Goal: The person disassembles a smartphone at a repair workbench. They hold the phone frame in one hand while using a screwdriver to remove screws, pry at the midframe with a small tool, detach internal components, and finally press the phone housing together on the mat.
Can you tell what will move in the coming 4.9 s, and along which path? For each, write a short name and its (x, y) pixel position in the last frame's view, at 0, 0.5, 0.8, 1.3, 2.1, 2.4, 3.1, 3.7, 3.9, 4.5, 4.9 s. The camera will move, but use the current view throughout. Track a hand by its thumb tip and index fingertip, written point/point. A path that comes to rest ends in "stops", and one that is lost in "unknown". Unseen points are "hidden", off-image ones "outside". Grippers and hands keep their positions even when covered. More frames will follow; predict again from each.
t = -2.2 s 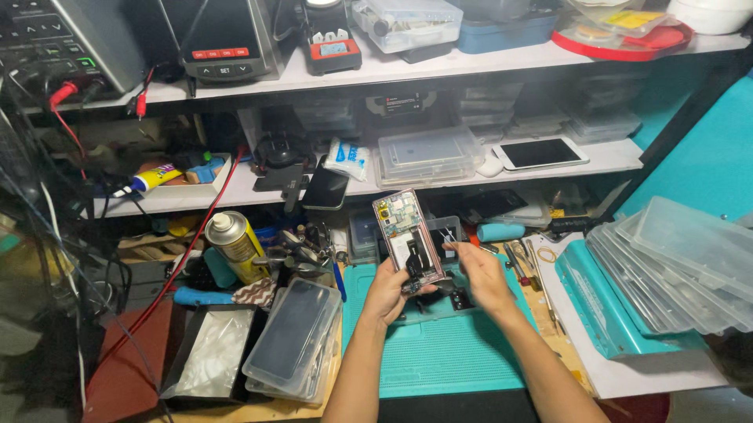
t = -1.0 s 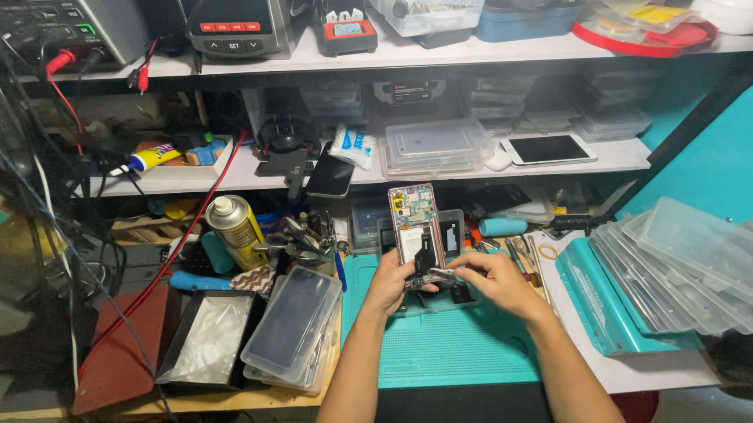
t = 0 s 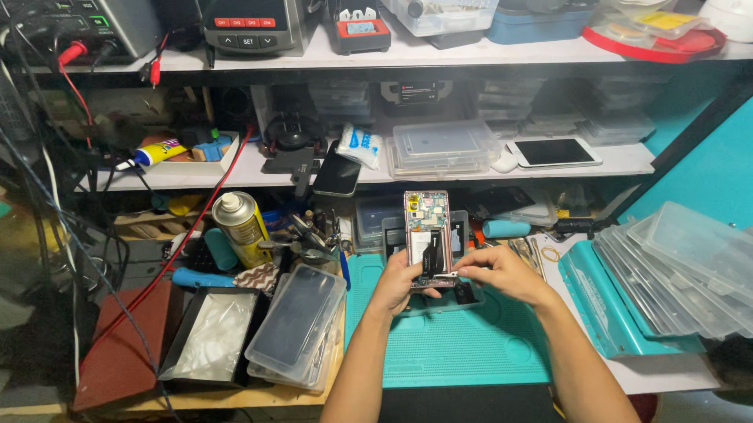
opened smartphone frame: (428, 239) (421, 237) (433, 239) (426, 224) (398, 239) (406, 242) (406, 229) (392, 234) (388, 250) (381, 265) (379, 267)
curved metal tweezers: (451, 275) (446, 271) (454, 267) (495, 281) (470, 282) (453, 279) (473, 268) (445, 272) (445, 272) (434, 267) (437, 267)
silver phone battery: (422, 247) (415, 243) (428, 244) (418, 246) (402, 249) (406, 254) (409, 240) (403, 243) (400, 255) (395, 263) (393, 264)
small circuit board with black flex cable: (433, 269) (426, 267) (433, 264) (447, 280) (433, 285) stops
left hand: (430, 257)/(438, 251) (421, 251)/(432, 246) (428, 249)/(441, 248) (428, 247)/(428, 250) (405, 260)/(412, 254) (412, 259)/(420, 249) (417, 245)/(433, 235) (422, 253)/(431, 243) (422, 256)/(426, 239) (422, 265)/(421, 248) (421, 266)/(420, 246)
right hand: (463, 273)/(456, 272) (460, 269)/(461, 269) (469, 265)/(468, 267) (509, 280)/(511, 288) (479, 282)/(479, 277) (453, 292)/(449, 267) (469, 274)/(471, 263) (451, 282)/(446, 288) (448, 279)/(443, 286) (441, 272)/(433, 283) (445, 270)/(438, 283)

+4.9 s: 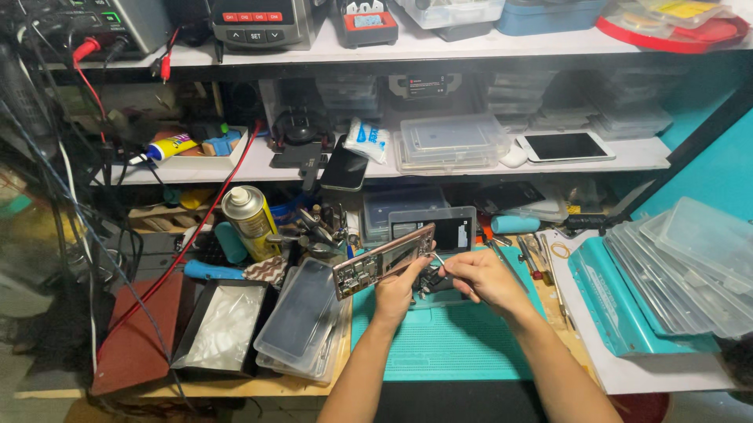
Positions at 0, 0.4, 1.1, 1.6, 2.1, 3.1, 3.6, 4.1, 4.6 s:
opened smartphone frame: (384, 261) (381, 251) (380, 250) (379, 250) (364, 255) (404, 251) (415, 257) stops
curved metal tweezers: (441, 262) (441, 264) (443, 262) (444, 259) (460, 279) (458, 270) (460, 238) (449, 232) (433, 250)
silver phone battery: (398, 258) (395, 252) (393, 251) (393, 252) (378, 250) (405, 262) (413, 270) stops
left hand: (425, 260)/(425, 241) (424, 260)/(424, 237) (423, 257)/(422, 235) (421, 256)/(424, 235) (397, 245)/(404, 238) (414, 277)/(424, 240) (421, 267)/(429, 255) stops
right hand: (449, 265)/(442, 277) (451, 266)/(444, 280) (451, 270)/(443, 274) (452, 267)/(443, 269) (466, 280)/(468, 290) (466, 280)/(454, 258) (448, 251)/(443, 243) (445, 242)/(438, 227) (438, 258)/(438, 246)

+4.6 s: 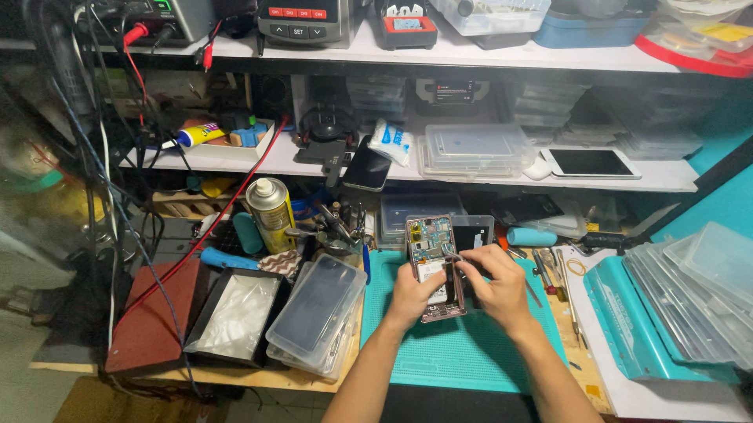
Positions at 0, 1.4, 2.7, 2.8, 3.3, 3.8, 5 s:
opened smartphone frame: (435, 268) (442, 269) (445, 272) (448, 273) (454, 281) (459, 288) (434, 263)
curved metal tweezers: (456, 257) (479, 253) (501, 240) (503, 239) (519, 235) (520, 248) (510, 228)
silver phone battery: (432, 281) (438, 282) (444, 286) (445, 288) (448, 294) (451, 301) (433, 277)
left hand: (444, 275)/(448, 262) (448, 273)/(451, 258) (455, 277)/(457, 265) (454, 278)/(460, 264) (462, 286)/(470, 275) (464, 286)/(471, 279) (430, 251)/(441, 246)
right hand: (461, 265)/(462, 254) (469, 262)/(472, 255) (468, 247)/(464, 246) (471, 248)/(466, 247) (489, 240)/(479, 237) (484, 249)/(482, 251) (490, 236)/(486, 219)

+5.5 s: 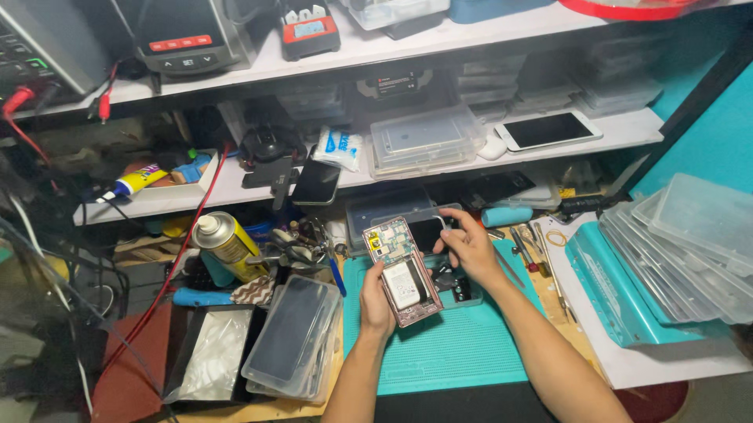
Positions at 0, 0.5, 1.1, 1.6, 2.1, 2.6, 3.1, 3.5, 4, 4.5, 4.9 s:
opened smartphone frame: (402, 271) (415, 251) (379, 249) (351, 252) (339, 253) (337, 241) (347, 243) (344, 243) (334, 249) (338, 254) (344, 257)
curved metal tweezers: (446, 228) (485, 238) (462, 234) (450, 280) (450, 280) (450, 280) (450, 280) (450, 280) (450, 280) (450, 280) hidden
flat metal pry tool: hidden hidden hidden hidden (455, 245) (396, 235) (400, 265) (389, 271) (365, 272) (389, 271) (444, 242)
silver phone battery: (401, 284) (406, 270) hidden hidden (369, 263) (364, 252) (372, 253) (371, 251) (362, 256) (365, 255) (389, 241)
left hand: (379, 261)/(410, 251) (422, 251)/(424, 235) (383, 254)/(369, 231) (365, 263)/(355, 236) (324, 263)/(349, 230) (304, 253)/(354, 221) (311, 251)/(358, 226) (315, 251)/(357, 228) (311, 250)/(320, 219) (317, 250)/(326, 222) (319, 244)/(337, 216)
right hand: (439, 229)/(435, 209) (456, 226)/(446, 210) (464, 242)/(469, 230) (481, 266)/(487, 258) (456, 260)/(458, 250) (384, 249)/(384, 244) (375, 270)/(371, 269) (369, 276)/(363, 273) (360, 299)/(351, 283) (377, 271)/(370, 263) (404, 246)/(397, 239)

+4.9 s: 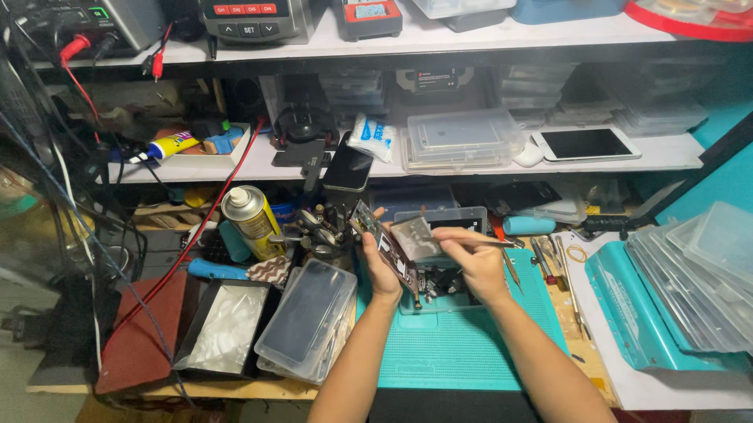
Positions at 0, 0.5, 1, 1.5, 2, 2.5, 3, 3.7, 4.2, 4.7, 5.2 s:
opened smartphone frame: (384, 247) (373, 250) (366, 250) (409, 255) (445, 262) (426, 249) (418, 252) (414, 239) (428, 240) (434, 241) (440, 243)
curved metal tweezers: hidden hidden hidden hidden hidden hidden (507, 294) (463, 213) (465, 219) (463, 222) (469, 223)
flat metal pry tool: (487, 243) (475, 269) (480, 254) (471, 213) (509, 207) (511, 250) hidden hidden hidden hidden hidden
silver phone battery: (415, 239) (449, 259) (441, 278) (454, 277) stops
left hand: (362, 231)/(379, 206) (348, 236)/(360, 210) (341, 233)/(357, 208) (383, 220)/(434, 222) (446, 250)/(469, 240) (431, 239)/(442, 223) (423, 241)/(433, 227) (417, 232)/(417, 224) (429, 235)/(431, 232) (436, 240)/(430, 235) (441, 243)/(438, 238)
right hand: (445, 243)/(438, 236) (461, 275)/(455, 264) (446, 282)/(441, 282) (459, 209)/(442, 217) (494, 207)/(480, 215) (509, 268)/(514, 271) (494, 268)/(508, 270) (457, 218)/(459, 203) (468, 226)/(465, 213) (468, 228)/(463, 218) (476, 229)/(471, 220)

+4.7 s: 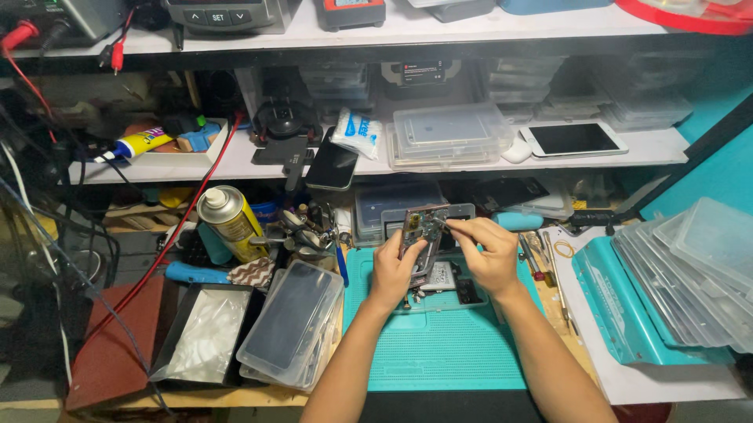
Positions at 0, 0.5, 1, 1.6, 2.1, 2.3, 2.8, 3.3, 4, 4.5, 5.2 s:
opened smartphone frame: (421, 244) (427, 246) (420, 255) (424, 259) (422, 260) (422, 259) (421, 260) (415, 258) (423, 258) stops
curved metal tweezers: (451, 227) (456, 228) (453, 225) (433, 226) (430, 226) (429, 227) (430, 226) (442, 223) (436, 227) (446, 226) (437, 229)
right hand: (456, 231)/(451, 221) (464, 232)/(459, 223) (456, 232)/(453, 217) (444, 237)/(443, 221) (440, 236)/(439, 222) (438, 237)/(438, 223) (438, 235)/(438, 222) (446, 229)/(444, 218) (441, 236)/(435, 230) (457, 229)/(446, 230) (444, 240)/(444, 227)

